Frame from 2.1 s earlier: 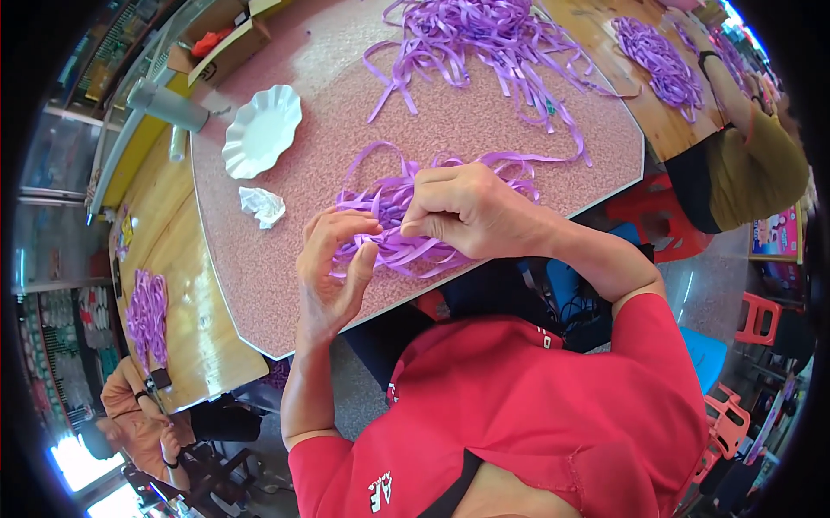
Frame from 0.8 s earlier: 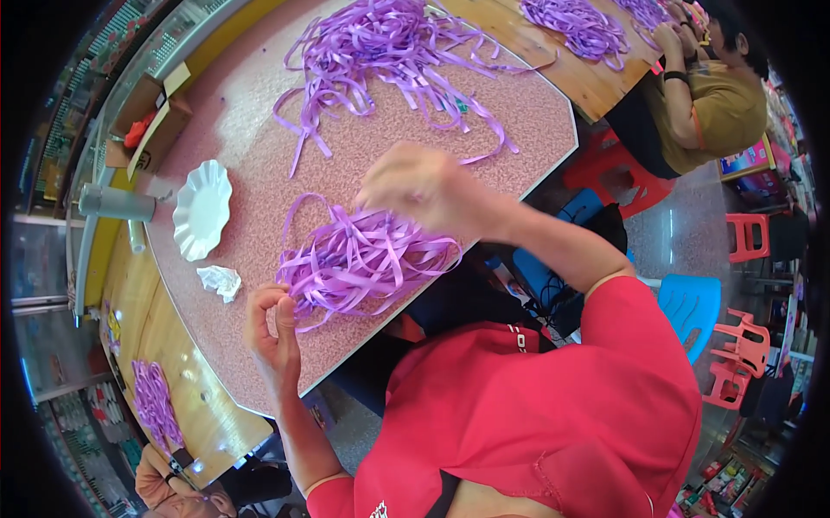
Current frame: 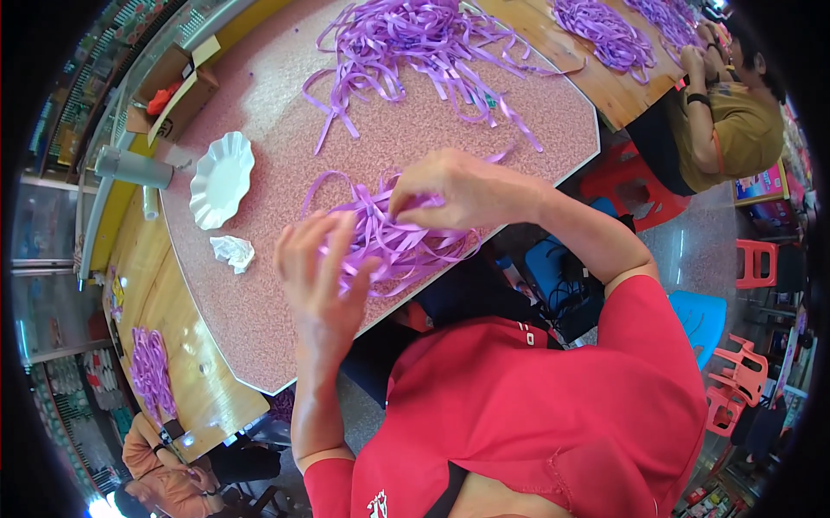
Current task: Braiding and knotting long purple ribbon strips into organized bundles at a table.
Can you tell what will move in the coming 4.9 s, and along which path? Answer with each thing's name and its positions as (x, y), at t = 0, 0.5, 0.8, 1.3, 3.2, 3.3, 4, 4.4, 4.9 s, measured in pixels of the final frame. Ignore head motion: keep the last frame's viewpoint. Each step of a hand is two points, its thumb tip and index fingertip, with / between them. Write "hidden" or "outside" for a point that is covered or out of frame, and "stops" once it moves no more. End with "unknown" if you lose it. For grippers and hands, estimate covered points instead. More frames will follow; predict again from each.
purple ribbon strip: (394, 212) (382, 228) (389, 253) (368, 188) (426, 173) (417, 171) (377, 225) (356, 213) (350, 221)
left hand: (359, 255)/(340, 219) (382, 258)/(384, 224) (353, 273)/(349, 262) (196, 310)/(203, 308) (315, 200)/(353, 167) (301, 206)/(337, 173) (247, 248)/(273, 223) (358, 230)/(356, 254) (367, 237)/(364, 252)
right hand: (413, 221)/(400, 213) (394, 250)/(389, 242) (412, 245)/(407, 235) (517, 125)/(513, 119) (574, 146)/(558, 130) (602, 132)/(583, 119) (607, 72)/(584, 63) (346, 229)/(327, 218) (344, 234)/(325, 225)

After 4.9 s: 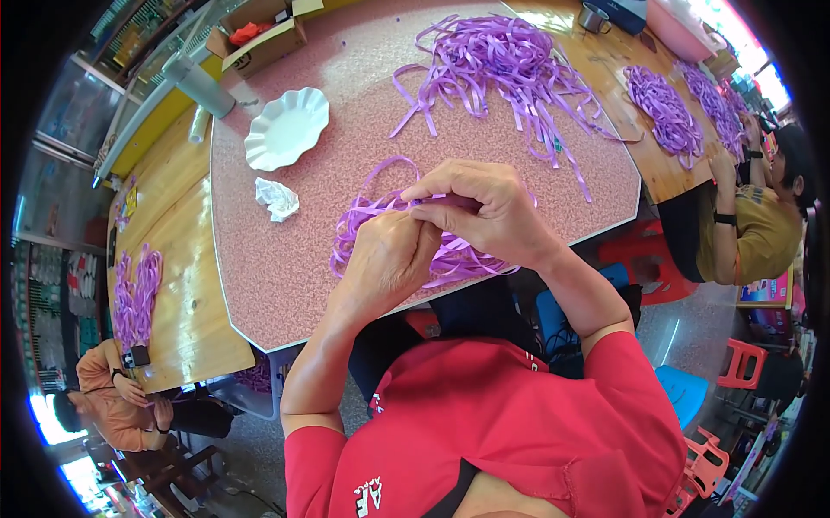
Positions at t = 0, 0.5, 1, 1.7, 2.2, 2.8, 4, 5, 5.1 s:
purple ribbon strip: (428, 202) (429, 180) (426, 190) (427, 198) (423, 199) (426, 200) (435, 212) (424, 219) (421, 214)
left hand: (436, 222)/(424, 236) (425, 194)/(418, 186) (410, 201)/(412, 190) (418, 207)/(416, 191) (418, 209)/(414, 194) (421, 210)/(415, 196) (431, 221)/(429, 212) (419, 214)/(435, 222) (414, 203)/(429, 222)
right hand: (422, 210)/(411, 196) (428, 187)/(423, 166) (441, 192)/(431, 166) (444, 203)/(436, 185) (440, 203)/(428, 189) (443, 206)/(439, 193) (445, 218)/(439, 206) (440, 228)/(438, 217) (436, 222)/(432, 209)

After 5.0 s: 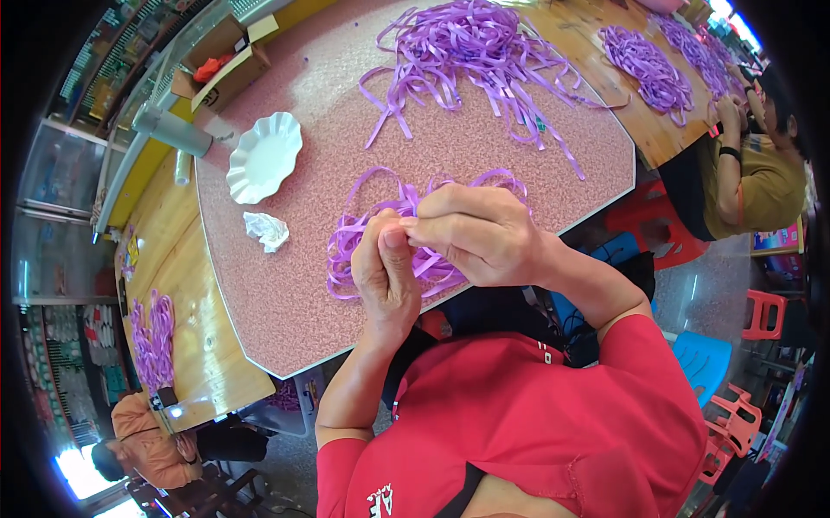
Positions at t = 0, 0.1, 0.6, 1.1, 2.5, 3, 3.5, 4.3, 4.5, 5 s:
purple ribbon strip: (407, 231) (404, 225) (395, 219) (392, 243) (448, 237) hidden hidden hidden hidden hidden
purple ribbon strip: hidden hidden hidden hidden hidden hidden (522, 54) (423, 170) (435, 175) (465, 122)
left hand: (393, 232)/(415, 234) (389, 220)/(411, 234) (358, 215)/(393, 213) (375, 244)/(393, 239) (371, 230)/(369, 224) (379, 232)/(378, 226) (368, 230)/(366, 225) (430, 199)/(445, 185) (434, 222)/(458, 212) (360, 227)/(380, 203)
right hand: (418, 243)/(412, 233) (414, 237)/(406, 226) (407, 236)/(390, 210) (407, 244)/(397, 232) (544, 105)/(544, 101) (528, 89)/(531, 88) (519, 51)/(528, 53) (432, 147)/(418, 145) (442, 147)/(434, 139) (574, 25)/(558, 20)

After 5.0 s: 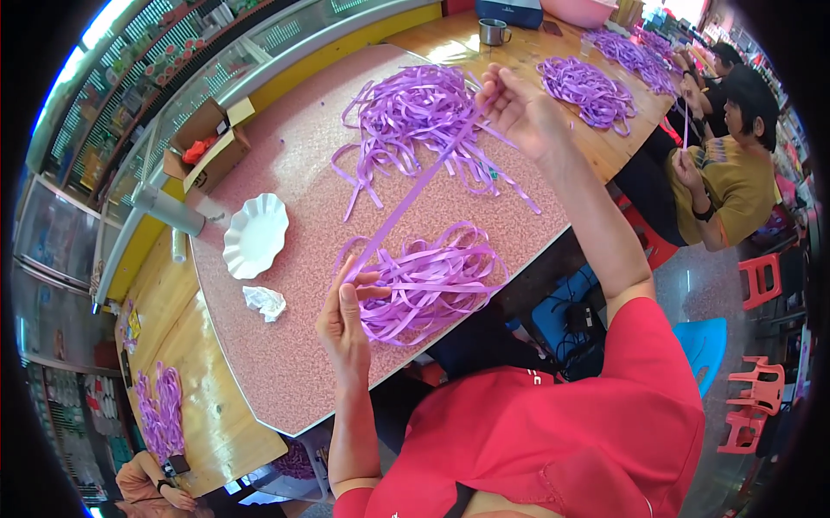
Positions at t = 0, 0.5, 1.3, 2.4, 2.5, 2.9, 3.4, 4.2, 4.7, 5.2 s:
purple ribbon strip: (421, 184) (384, 243) (389, 227) (387, 252) (387, 252) (390, 254) (398, 247) (383, 252) (377, 261) (371, 257)
left hand: (347, 286)/(362, 265) (375, 260)/(392, 270) (278, 253)/(258, 246) (365, 254)/(378, 265) (363, 249)/(380, 264) (383, 253)/(389, 261) (398, 272)/(388, 270) (391, 269)/(387, 266) (359, 259)/(370, 251) (365, 262)/(364, 251)
right hand: (502, 74)/(488, 74) (399, 247)/(381, 221) (399, 232)/(398, 228) (403, 256)/(394, 247) (404, 257)/(395, 249) (404, 257)/(394, 249) (402, 235)/(393, 230) (388, 251)/(387, 260) (390, 259)/(384, 251) (386, 261)/(379, 254)

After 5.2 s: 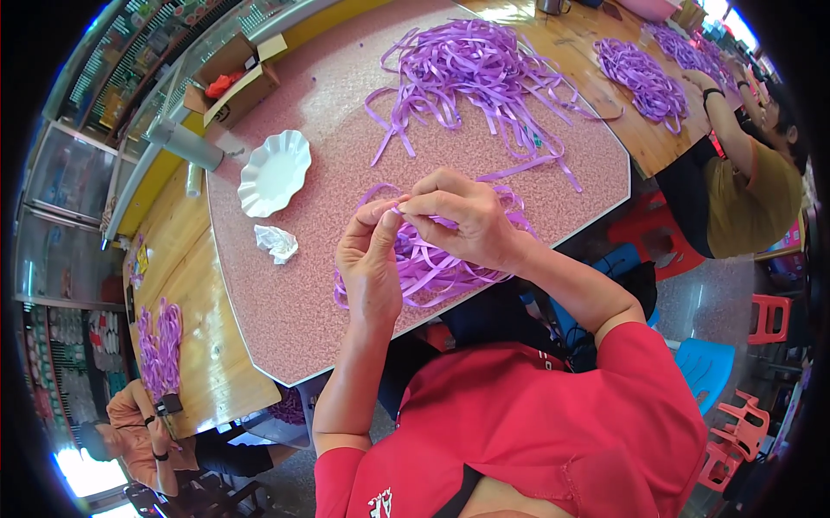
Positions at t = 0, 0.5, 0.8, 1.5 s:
right hand: (414, 216)/(408, 207) (413, 204)/(408, 206) (418, 195)/(410, 210) (419, 214)/(413, 202)

